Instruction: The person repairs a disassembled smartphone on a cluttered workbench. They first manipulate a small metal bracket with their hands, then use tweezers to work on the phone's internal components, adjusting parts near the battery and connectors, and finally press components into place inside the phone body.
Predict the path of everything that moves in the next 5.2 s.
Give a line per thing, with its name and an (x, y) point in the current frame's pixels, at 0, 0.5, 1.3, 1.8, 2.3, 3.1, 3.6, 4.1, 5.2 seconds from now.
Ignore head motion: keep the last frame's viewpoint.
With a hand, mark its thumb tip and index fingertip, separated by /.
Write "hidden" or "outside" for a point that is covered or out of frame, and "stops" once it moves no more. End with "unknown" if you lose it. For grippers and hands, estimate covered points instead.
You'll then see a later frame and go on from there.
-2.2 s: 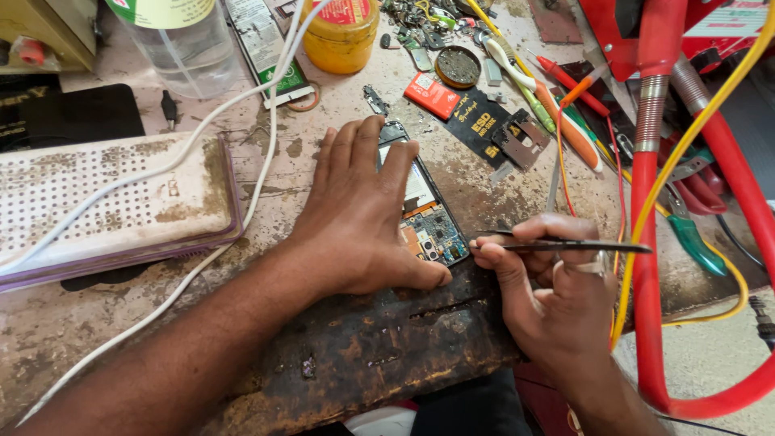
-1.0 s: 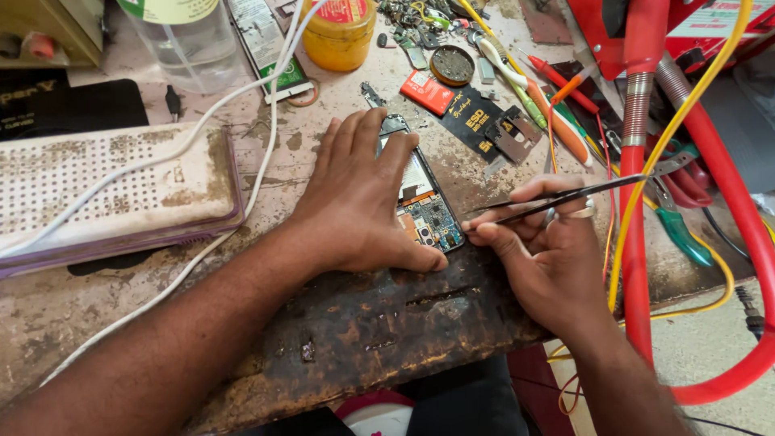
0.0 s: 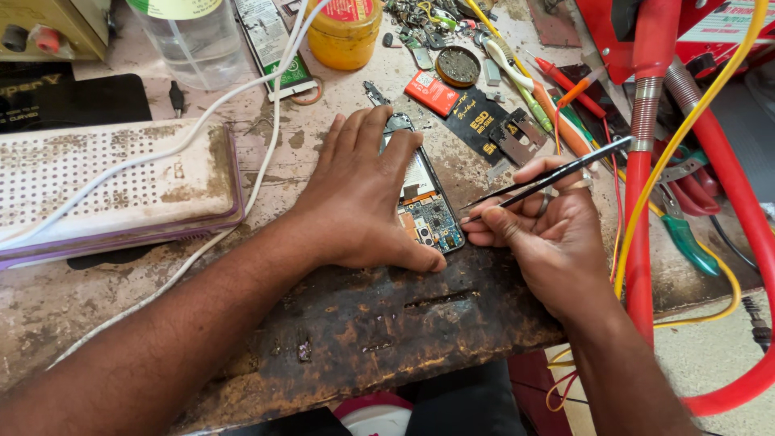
black metal tweezers: (547, 178) (540, 173) (542, 171) (546, 179) (556, 193) (517, 193) (514, 149) (564, 181) (524, 127)
left hand: (433, 267)/(415, 124) (429, 264)/(414, 128) (429, 263)/(417, 126) (427, 264)/(416, 126) (429, 264)/(419, 122) (433, 256)/(421, 127) (434, 254)/(419, 126) (442, 275)/(432, 132) (441, 271)/(431, 130)
right hand: (493, 209)/(520, 178) (487, 206)/(513, 174) (487, 204)/(515, 172) (486, 211)/(512, 183) (486, 215)/(518, 192) (473, 212)/(494, 191) (471, 189)/(490, 154) (496, 210)/(529, 180) (471, 164)/(491, 133)

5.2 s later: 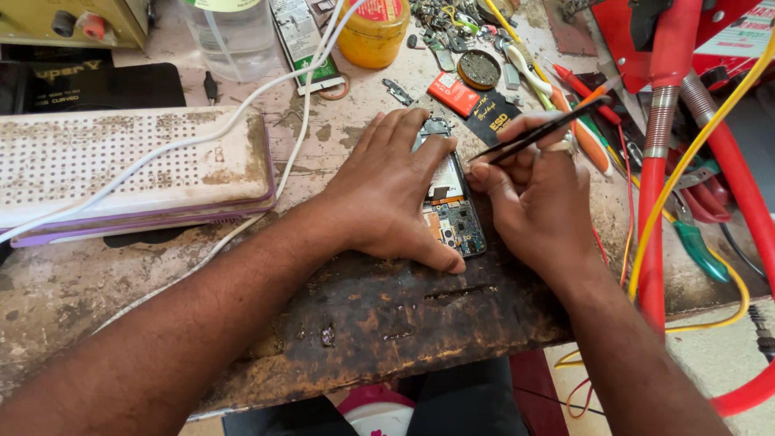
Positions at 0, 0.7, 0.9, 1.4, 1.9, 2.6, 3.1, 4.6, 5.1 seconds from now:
disassembled smartphone: (442, 191) (442, 190) (442, 191) (443, 192) (432, 211) (427, 227) (427, 227) (427, 220) (426, 219)
black metal tweezers: (539, 132) (510, 91) (521, 96) (583, 98) (553, 248) (600, 261) (546, 277) (532, 258) (518, 258)
left hand: (452, 270)/(446, 132) (454, 265)/(428, 123) (451, 265)/(427, 129) (453, 269)/(429, 129) (437, 214)/(432, 150) (444, 197)/(441, 191) (431, 158)/(410, 108) (451, 259)/(432, 162) (451, 258)/(420, 163)
right hand: (485, 166)/(507, 137) (472, 133)/(490, 102) (477, 140)/(491, 108) (507, 130)/(535, 101) (506, 228)/(517, 212) (552, 246)/(557, 228) (497, 255)/(515, 243) (480, 235)/(500, 237) (472, 234)/(497, 232)

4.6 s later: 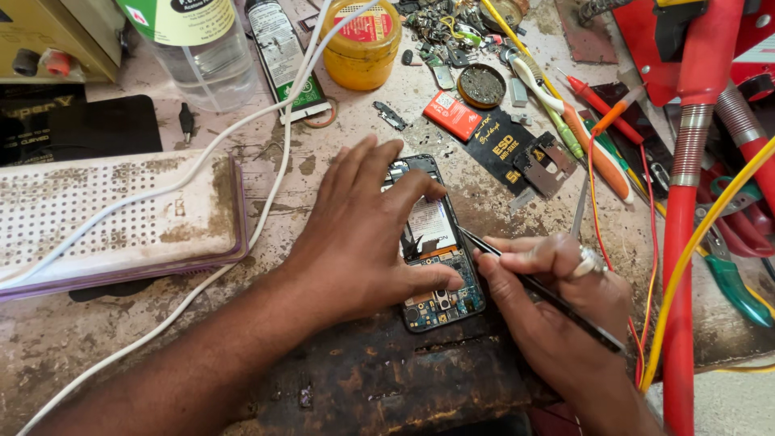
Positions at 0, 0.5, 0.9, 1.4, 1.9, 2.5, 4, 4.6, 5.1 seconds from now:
disassembled smartphone: (429, 245) (428, 244) (428, 244) (435, 241) (431, 253) (419, 256) (416, 279) (407, 274) (396, 253)
black metal tweezers: (541, 291) (526, 288) (520, 269) (512, 230) (546, 189) (571, 256) (521, 291) (572, 268) (571, 290)
left hand: (454, 285)/(434, 182) (454, 285)/(421, 182) (456, 285)/(422, 165) (453, 284)/(437, 174) (463, 296)/(436, 146) (461, 304)/(425, 171) (460, 282)/(443, 184) (463, 288)/(452, 156) (451, 277)/(432, 164)
right hand: (485, 262)/(507, 266) (476, 260)/(503, 260) (476, 244)/(500, 243) (467, 211)/(484, 208) (517, 197)/(513, 174) (513, 241)/(528, 234) (480, 256)/(504, 255) (507, 242)/(531, 223) (506, 264)/(523, 248)

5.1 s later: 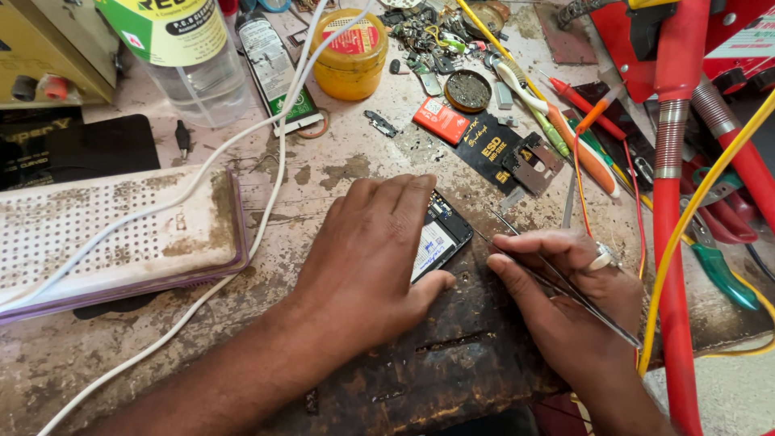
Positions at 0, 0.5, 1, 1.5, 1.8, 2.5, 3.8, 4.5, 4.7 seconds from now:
disassembled smartphone: (394, 257) (388, 256) (394, 254) (398, 254) (398, 252) (399, 250) (384, 240) (377, 243) (376, 244)
black metal tweezers: (566, 285) (560, 292) (550, 302) (526, 298) (575, 283) (523, 303) (587, 288) (545, 322) (536, 332)
left hand: (448, 278)/(424, 169) (457, 281)/(455, 213) (459, 277)/(462, 214) (459, 273)/(464, 213) (460, 271)/(455, 206) (459, 270)/(455, 212) (431, 276)/(442, 178) (459, 279)/(447, 240) (454, 280)/(445, 233)
right hand: (502, 262)/(517, 245) (498, 263)/(509, 258) (495, 262)/(508, 262) (489, 264)/(495, 259) (506, 257)/(527, 252) (485, 269)/(496, 269) (519, 256)/(531, 232) (487, 283)/(501, 278) (482, 290)/(492, 284)

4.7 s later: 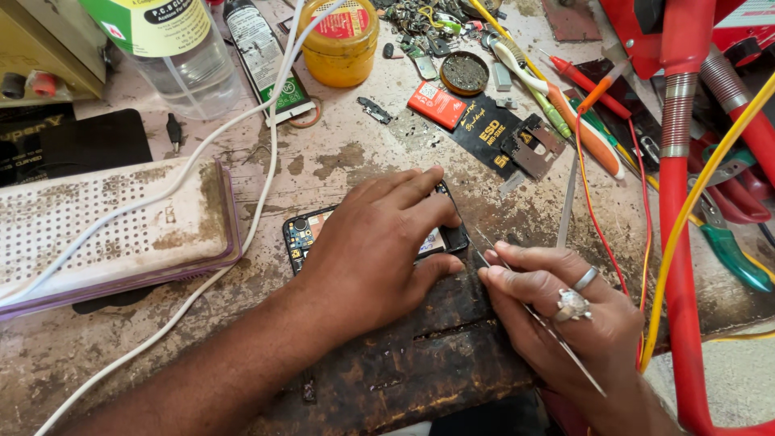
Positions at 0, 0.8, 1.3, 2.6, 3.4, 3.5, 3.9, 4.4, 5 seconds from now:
black metal tweezers: (539, 319) (542, 303) (586, 276) (597, 280) (601, 282) (599, 280) (597, 285) (598, 278) (565, 304)
left hand: (455, 269)/(446, 221) (459, 269)/(463, 206) (454, 272)/(448, 207) (450, 213)/(434, 175) (449, 275)/(435, 184) (450, 274)/(439, 180) (454, 273)/(454, 172) (453, 270)/(466, 221) (452, 269)/(466, 236)
right hand: (484, 277)/(493, 271) (499, 261)/(492, 249) (516, 269)/(551, 231) (526, 255)/(539, 244) (504, 270)/(523, 252) (503, 270)/(521, 254) (503, 270)/(519, 261) (500, 260)/(518, 254) (489, 258)/(502, 257)

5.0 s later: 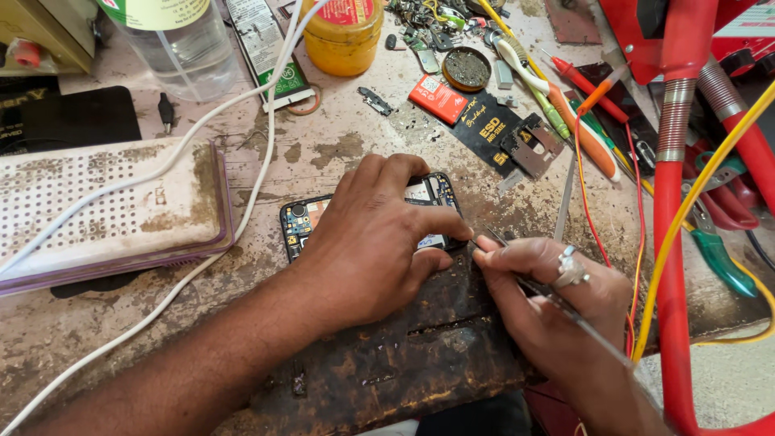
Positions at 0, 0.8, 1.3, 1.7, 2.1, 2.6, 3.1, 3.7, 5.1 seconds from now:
black metal tweezers: (557, 304) (517, 317) (591, 268) (605, 262) (624, 252) (574, 290) (570, 308) (565, 317) (523, 324)
left hand: (445, 267)/(461, 234) (444, 263)/(466, 230) (444, 264)/(464, 198) (475, 265)/(472, 225) (467, 233)/(454, 217) (497, 324)/(457, 312) (448, 275)/(453, 234) (453, 275)/(461, 248) (448, 273)/(459, 243)
right hand: (482, 256)/(496, 256) (489, 295)/(471, 267) (501, 250)/(517, 246) (511, 264)/(540, 252) (557, 252)/(577, 239) (498, 270)/(509, 256) (492, 279)/(502, 269) (485, 275)/(497, 262) (491, 287)/(474, 265)

